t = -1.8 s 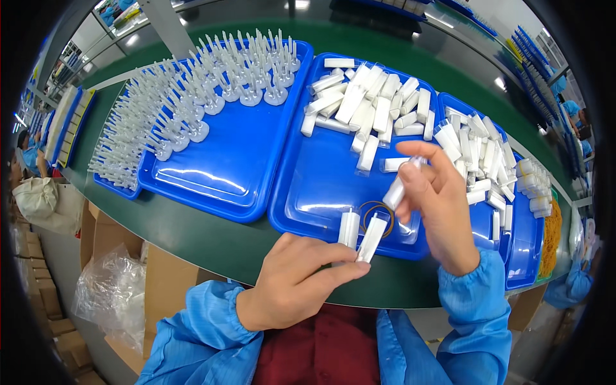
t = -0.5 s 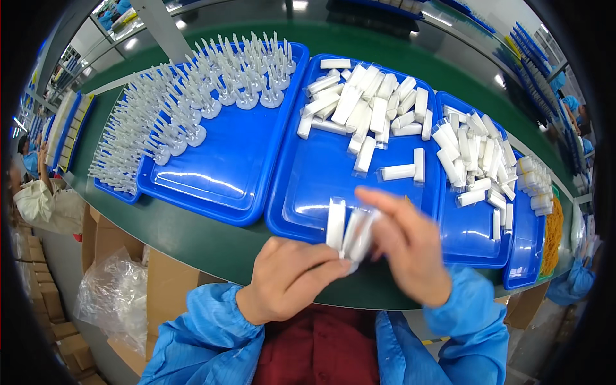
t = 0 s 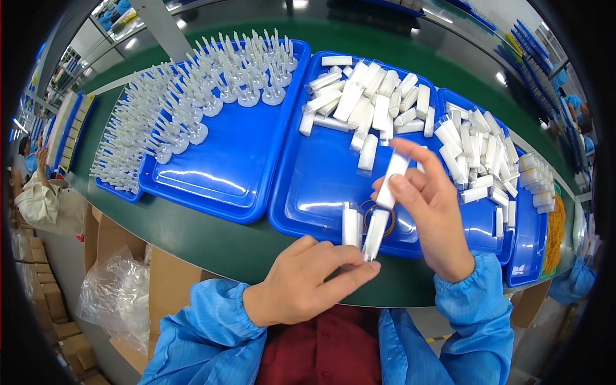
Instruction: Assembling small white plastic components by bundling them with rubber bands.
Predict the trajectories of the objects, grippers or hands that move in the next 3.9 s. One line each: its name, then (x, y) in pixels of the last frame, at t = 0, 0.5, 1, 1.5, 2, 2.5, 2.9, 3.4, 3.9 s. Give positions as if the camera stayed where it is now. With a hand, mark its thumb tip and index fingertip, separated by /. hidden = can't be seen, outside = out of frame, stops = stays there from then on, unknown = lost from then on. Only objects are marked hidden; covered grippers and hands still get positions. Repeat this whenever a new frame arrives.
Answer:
clear pronged holder with white wedges: (363, 241) (365, 246) (356, 250) (344, 283) (294, 239) (295, 228) (346, 234) (263, 179) (373, 259)
white wedge in clear sleeve: (392, 181) (392, 202) (378, 250) hidden hidden hidden hidden hidden hidden
yellow rubber band: (373, 217) (373, 217) (373, 217) (373, 217) (373, 217) (375, 191) (403, 233) (357, 211) (369, 268)
left hand: (346, 279)/(372, 265) (349, 289)/(372, 271) (371, 297)/(340, 206) (372, 302)/(375, 291) (331, 247)/(315, 245) (341, 228)/(325, 219) (384, 269)/(375, 254) (306, 174)/(305, 189) (383, 262)/(353, 167)
right hand: (394, 180)/(393, 147) (392, 197)/(387, 172) (362, 265)/(370, 221) (341, 314)/(345, 261) (395, 200)/(402, 192) (387, 196)/(392, 189) (390, 263)/(412, 201) (502, 242)/(469, 228) (364, 295)/(382, 215)

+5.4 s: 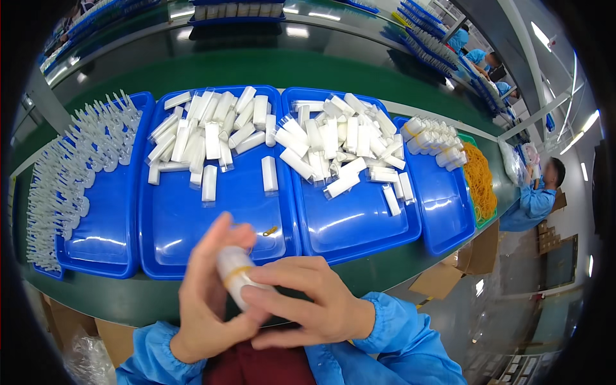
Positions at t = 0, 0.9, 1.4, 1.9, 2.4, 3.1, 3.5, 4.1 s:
clear pronged holder with white wedges: (239, 276) (441, 151) hidden hidden hidden hidden hidden hidden
clear pronged holder: (80, 205) (80, 205) (73, 197) (218, 304) (238, 300) (192, 267) (191, 266) (229, 285)
white wedge in clear sleeve: (391, 200) (391, 200) (393, 200) (318, 213) (248, 249) (190, 249) (189, 249) (231, 271)
white wedge in clear sleeve: (209, 184) (209, 184) (209, 184) (209, 184) (209, 184) (218, 197) (227, 210) (246, 236)
left hand: (277, 322)/(223, 219) (105, 230)/(99, 213) (82, 215)/(78, 208) (215, 319)/(213, 307) (238, 316)/(235, 303) (204, 285)/(193, 278) (204, 285)/(196, 278) (229, 310)/(236, 305)
right hand: (266, 333)/(252, 287) (448, 154)/(456, 143) (391, 190)/(398, 184) (336, 199)/(330, 172) (264, 231)/(262, 204) (233, 193)/(218, 184) (230, 201)/(214, 182) (245, 219)/(245, 197)

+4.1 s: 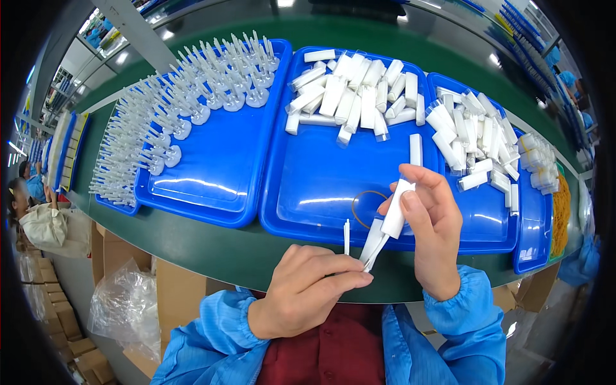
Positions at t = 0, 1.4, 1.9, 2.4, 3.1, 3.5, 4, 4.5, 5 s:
clear pronged holder: (360, 254) (366, 266) (366, 263) (366, 263) (340, 235) (353, 253) (359, 256) (359, 256) (342, 247)
white wedge in clear sleeve: (416, 150) (403, 224) (406, 230) (397, 233) (385, 243) (407, 195) (387, 209) (392, 214) (356, 230)
left hand: (347, 280)/(366, 276) (345, 296)/(375, 294) (351, 301)/(373, 292) (354, 301)/(379, 289) (331, 269)/(355, 256) (340, 285)/(365, 275) (344, 290)/(370, 280) (348, 290)/(368, 283) (334, 270)/(331, 259)
right hand: (406, 191)/(401, 168) (400, 176)/(399, 204) (400, 183)/(403, 211) (385, 191)/(391, 217) (377, 247)/(376, 223) (401, 192)/(400, 171) (394, 194)/(381, 173) (390, 214)/(389, 180) (377, 210)/(375, 174)

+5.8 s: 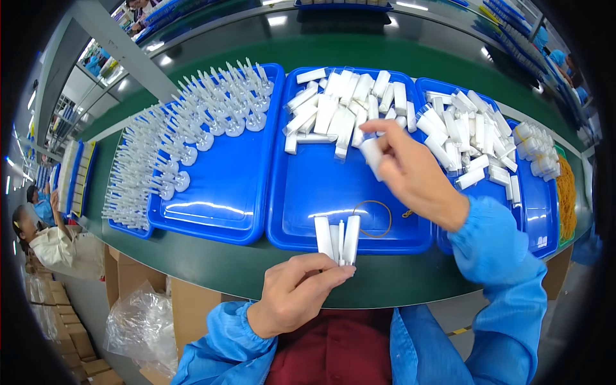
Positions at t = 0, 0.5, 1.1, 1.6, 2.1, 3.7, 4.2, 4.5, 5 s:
clear pronged holder: (338, 246) (362, 262) (348, 254) (336, 278) (325, 274) (368, 265) (358, 269) (367, 263) (342, 271)
white wedge in clear sleeve: (373, 157) (377, 213) (359, 249) hidden hidden hidden hidden hidden hidden
yellow rubber band: (372, 218) (372, 218) (372, 218) (372, 218) (376, 217) (388, 248) (395, 254) (398, 257) (322, 277)
left hand: (335, 276)/(350, 267) (347, 295)/(370, 284) (345, 279)/(333, 258) (367, 294)/(366, 272) (362, 292)/(338, 276) (371, 264)/(346, 190) (372, 259)/(390, 252) (367, 253)/(352, 184) (314, 200)/(371, 203)
right hand: (389, 161)/(373, 138) (389, 208)/(375, 180) (361, 260)/(362, 218) (345, 299)/(341, 251) (385, 209)/(383, 191) (356, 315)/(364, 222) (359, 315)/(345, 270) (363, 299)/(368, 213) (344, 293)/(348, 259)

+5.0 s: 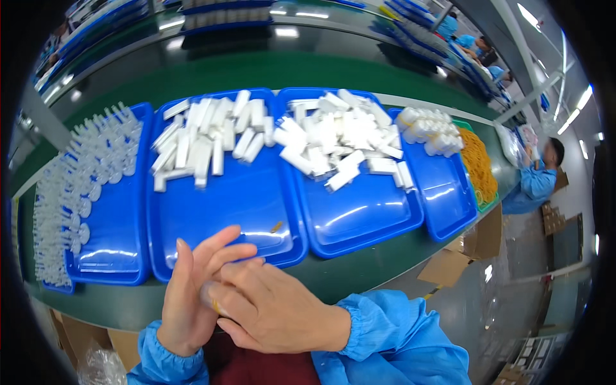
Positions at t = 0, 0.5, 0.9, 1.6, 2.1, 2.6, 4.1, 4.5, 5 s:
clear pronged holder: (218, 296) (438, 148) (427, 146) (427, 146) (427, 146) (427, 146) hidden hidden hidden
clear pronged holder: (113, 171) (113, 171) (113, 171) (113, 171) (113, 171) (113, 171) (113, 249) (188, 284) (219, 289)
white wedge in clear sleeve: hidden hidden hidden hidden (258, 147) (258, 147) (246, 158) (227, 179) (240, 252)
yellow rubber band: (217, 303) (434, 149) (418, 149) (418, 149) hidden hidden hidden hidden hidden
bunch of yellow rubber bands: hidden hidden hidden (494, 189) (491, 187) (357, 189) (208, 240) stops
left hand: (169, 237)/(233, 227) (116, 210)/(116, 186) (85, 222)/(84, 205) (82, 227)/(80, 213) (96, 234)/(93, 220) (112, 241)/(108, 223) (122, 265)/(117, 250) (191, 300)/(181, 287) (228, 307)/(212, 295)
right hand: (229, 316)/(217, 285) (436, 146)/(446, 138) (481, 161)/(484, 157) (494, 180)/(498, 176) (511, 175)/(512, 174) (383, 179)/(379, 160) (248, 163)/(247, 154) (213, 172)/(214, 145) (233, 248)/(225, 208)

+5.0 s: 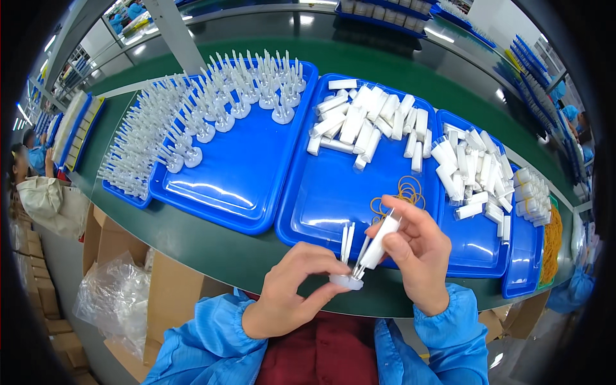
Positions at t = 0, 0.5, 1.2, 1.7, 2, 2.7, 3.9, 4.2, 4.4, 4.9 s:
clear pronged holder: (349, 268) (332, 251) (363, 280) (363, 286) (358, 280) (334, 248) (339, 265) (336, 260) (329, 243) (329, 238)
white wedge in clear sleeve: (380, 241) (346, 236) (379, 274) (378, 279) hidden hidden hidden hidden hidden hidden
white wedge in clear sleeve: hidden hidden (403, 247) (402, 256) (370, 284) (345, 238) hidden hidden hidden hidden
white wedge in clear sleeve: hidden hidden (363, 157) (363, 157) (363, 157) (380, 183) (366, 224) (358, 240) (342, 229) (341, 227)
left hand: (343, 286)/(343, 270) (328, 269)/(330, 257) (342, 299)/(363, 297) (346, 303)/(366, 299) (351, 293)/(353, 277) (329, 274)/(342, 266) (332, 299)/(343, 295) (328, 277)/(333, 265) (324, 271)/(330, 256) (322, 263)/(336, 253)
right hand: (387, 235)/(389, 197) (395, 159)/(377, 134) (398, 210)/(396, 236) (394, 224)/(398, 241) (354, 270)/(374, 268) (377, 190)/(378, 168) (351, 249)/(365, 204) (348, 248)/(359, 213) (385, 171)/(370, 153) (387, 164)/(381, 158)

